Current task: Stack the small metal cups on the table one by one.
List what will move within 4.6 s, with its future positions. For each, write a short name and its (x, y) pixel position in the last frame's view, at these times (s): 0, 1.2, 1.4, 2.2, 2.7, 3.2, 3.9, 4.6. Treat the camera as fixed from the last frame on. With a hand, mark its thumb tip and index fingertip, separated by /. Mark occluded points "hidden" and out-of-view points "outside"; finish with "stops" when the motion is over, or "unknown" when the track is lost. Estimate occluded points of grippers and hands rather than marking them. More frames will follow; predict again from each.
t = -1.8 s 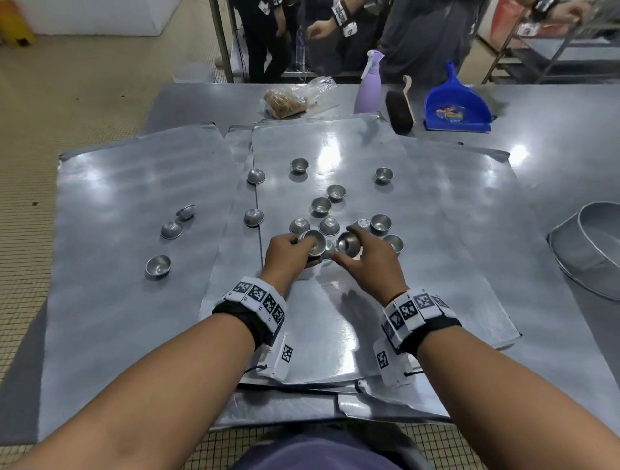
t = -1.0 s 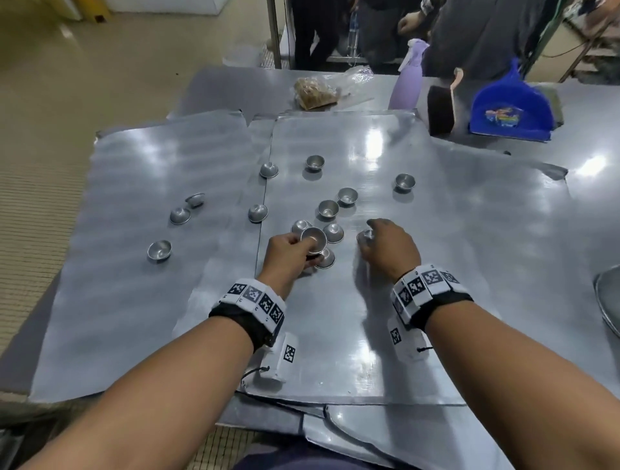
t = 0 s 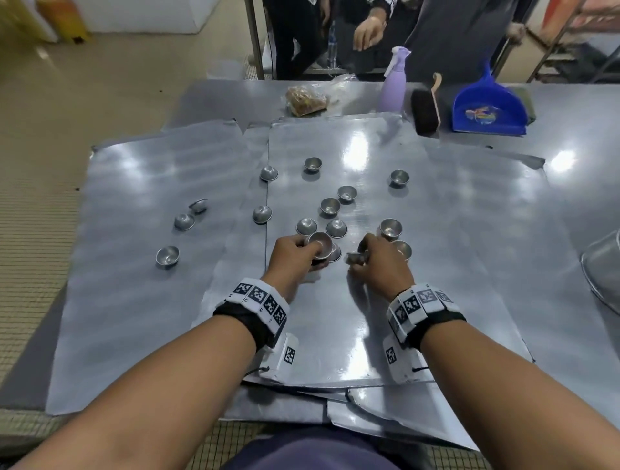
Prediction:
small metal cup stack: (320, 245) (287, 243) (276, 244) (264, 249) (267, 250) (267, 254) (266, 245) (261, 236)
small metal cup: (356, 258) (323, 240) (294, 236) hidden hidden hidden hidden hidden
small metal cup: (334, 253) (334, 253) (334, 253) (300, 257) (306, 263) (309, 267) (283, 238) hidden
left hand: (319, 248)/(323, 249) (287, 248)/(288, 254) (274, 235)/(282, 241) (264, 253)/(266, 252) (267, 255)/(269, 256) (266, 256)/(269, 258) (265, 236)/(273, 241) (263, 238)/(265, 239)
right hand: (356, 265)/(361, 253) (312, 252)/(324, 230) (281, 248)/(295, 225) (299, 267)/(298, 257) (300, 271)/(302, 255) (302, 279)/(303, 260) (268, 251)/(277, 225) (306, 229)/(305, 218)

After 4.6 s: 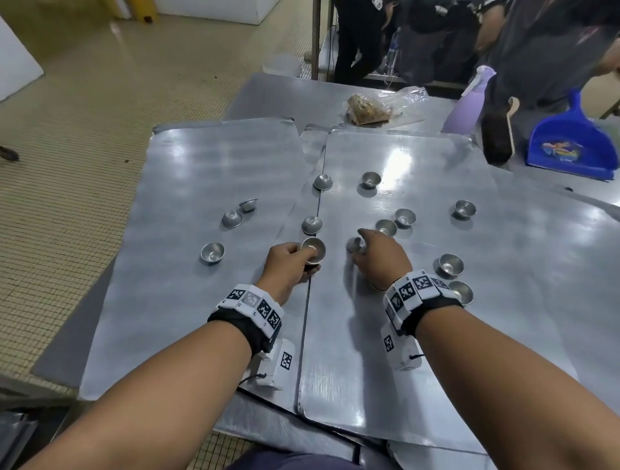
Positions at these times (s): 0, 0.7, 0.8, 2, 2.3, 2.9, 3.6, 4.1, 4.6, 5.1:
small metal cup stack: (312, 251) (311, 256) (311, 257) (323, 286) (350, 316) (429, 340) (514, 345) (555, 332) stops
small metal cup: (356, 245) (339, 270) (336, 270) (357, 310) (386, 335) (483, 357) (578, 359) outside outside (529, 306)
small metal cup: (460, 293) (460, 293) (460, 293) (460, 293) (460, 293) (460, 293) (460, 293) (460, 293) (445, 285) (429, 278)
left hand: (314, 253)/(315, 254) (310, 260)/(309, 264) (310, 259)/(310, 264) (321, 291)/(321, 293) (347, 320)/(349, 320) (427, 342)/(425, 342) (511, 349)/(505, 353) (554, 334)/(538, 332) (476, 290)/(451, 279) (427, 287)/(437, 272)
right hand: (359, 250)/(358, 237) (341, 269)/(343, 264) (341, 274)/(339, 262) (356, 318)/(357, 304) (386, 348)/(383, 338) (485, 370)/(477, 347) (573, 372)/(564, 343) outside (619, 351)/outside (509, 319)/(520, 291)

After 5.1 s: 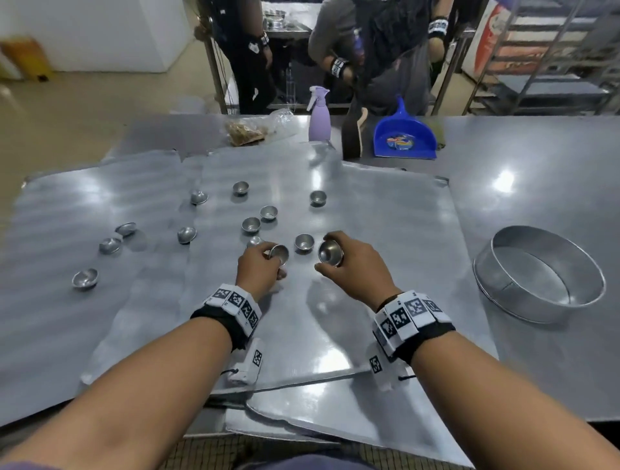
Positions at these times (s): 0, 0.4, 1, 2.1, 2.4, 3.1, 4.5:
small metal cup: (330, 253) (248, 254) hidden hidden hidden hidden hidden
small metal cup: (255, 241) (255, 241) (255, 241) (255, 241) (255, 241) (255, 241) (261, 252)
small metal cup: (278, 254) (237, 259) (194, 265) (232, 256) (238, 251) (227, 258) (219, 253)
small metal cup: (247, 266) (247, 266) (246, 266) (263, 274) (266, 274) (255, 257) hidden
left hand: (273, 261)/(281, 248) (228, 255)/(241, 259) (189, 269)/(197, 266) (226, 259)/(233, 259) (233, 254)/(239, 254) (224, 258)/(229, 259) (213, 255)/(221, 252)
right hand: (317, 265)/(325, 243) (233, 268)/(245, 240) (244, 274)/(246, 265) (249, 278)/(262, 261) (249, 282)/(262, 268) (238, 267)/(250, 250) (248, 260)/(260, 246)

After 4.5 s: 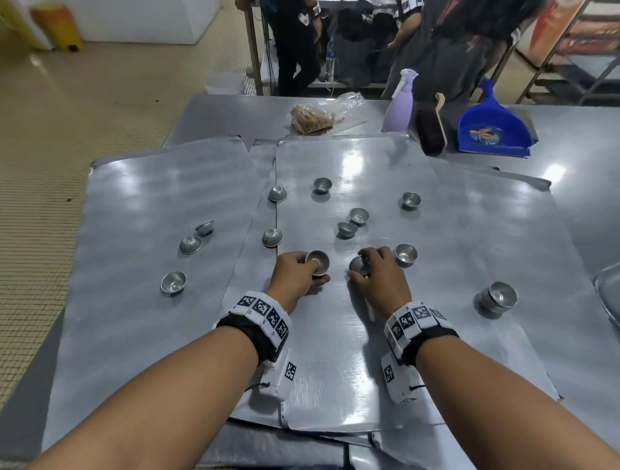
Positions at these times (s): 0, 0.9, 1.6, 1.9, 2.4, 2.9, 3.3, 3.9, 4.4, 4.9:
small metal cup: (359, 264) (378, 297) (377, 246) hidden hidden hidden hidden hidden hidden hidden
small metal cup: (406, 254) (406, 254) (405, 252) (405, 251) (401, 260) (353, 253) hidden hidden hidden hidden
small metal cup: (317, 263) (344, 268) (376, 248) (358, 244) (351, 251) (335, 256) (306, 248) (306, 244) (305, 247) (268, 270)
small metal cup: (346, 230) (346, 230) (346, 230) (346, 230) (346, 230) (346, 230) (346, 230) (344, 236) (348, 246) (271, 267)
left hand: (314, 266)/(320, 263) (341, 272)/(347, 268) (377, 245)/(379, 249) (358, 248)/(362, 244) (349, 254)/(356, 250) (334, 247)/(342, 252) (308, 250)/(312, 247) (303, 248)/(309, 248) (302, 253)/(310, 253) (255, 259)/(268, 266)
right hand: (349, 273)/(359, 256) (363, 308)/(375, 287) (371, 261)/(388, 234) (398, 257)/(409, 235) (393, 264)/(404, 251) (339, 262)/(354, 239) (332, 259)/(340, 237) (338, 243)/(339, 241) (338, 254)/(345, 242) (255, 284)/(268, 256)

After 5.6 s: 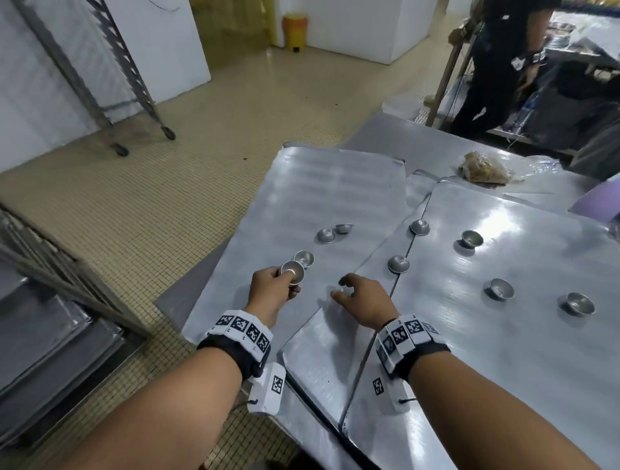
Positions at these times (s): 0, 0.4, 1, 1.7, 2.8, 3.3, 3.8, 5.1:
small metal cup: (292, 272) (258, 270) (260, 245) (292, 235) (297, 236) (293, 233) (289, 224) (287, 233)
small metal cup: (304, 259) (304, 259) (304, 259) (296, 234) hidden hidden hidden hidden
small metal cup: (344, 229) (344, 229) (344, 229) (344, 229) (341, 241) (324, 240) hidden hidden
left hand: (292, 277)/(297, 277) (255, 273)/(261, 275) (256, 244)/(260, 248) (291, 221)/(298, 232) (294, 237)/(297, 241) (291, 235)/(295, 237) (290, 225)/(291, 228) (285, 234)/(289, 235)
right hand: (333, 291)/(339, 283) (305, 270)/(313, 252) (298, 262)/(302, 257) (282, 239)/(300, 223) (338, 242)/(344, 239) (311, 244)/(324, 233) (297, 235)/(314, 221) (311, 243)/(324, 231)

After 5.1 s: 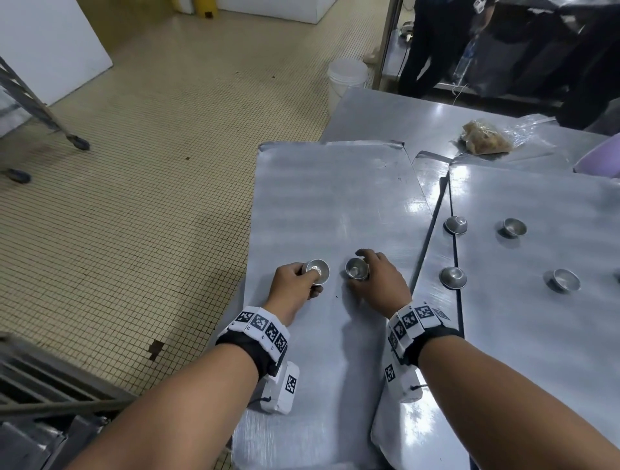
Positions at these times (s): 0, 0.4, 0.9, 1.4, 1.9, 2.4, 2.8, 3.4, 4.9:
small metal cup: (317, 272) (320, 265) (374, 257) (391, 264) (382, 270) (374, 286) (388, 292) (513, 319) (533, 325)
small metal cup: (565, 280) (565, 280) (565, 280) (565, 280) (565, 280) (565, 280) (565, 280) (565, 280) (574, 328)
small metal cup: (452, 278) (452, 278) (452, 278) (452, 277) (438, 288) (438, 305) (441, 309) (522, 318) hidden
small metal cup: (356, 268) (362, 259) (376, 257) hidden hidden hidden hidden hidden hidden
left hand: (314, 274)/(320, 275) (316, 268)/(322, 270) (375, 256)/(379, 259) (393, 268)/(395, 266) (386, 273)/(386, 271) (375, 289)/(376, 288) (388, 294)/(390, 295) (514, 292)/(513, 315) (532, 331)/(532, 331)
right hand: (348, 276)/(356, 256) (348, 271)/(360, 248) (371, 274)/(388, 242) (448, 284)/(453, 272) (430, 293)/(433, 278) (428, 312)/(438, 287) (423, 317)/(438, 294) (508, 336)/(521, 297) (590, 340)/(584, 330)

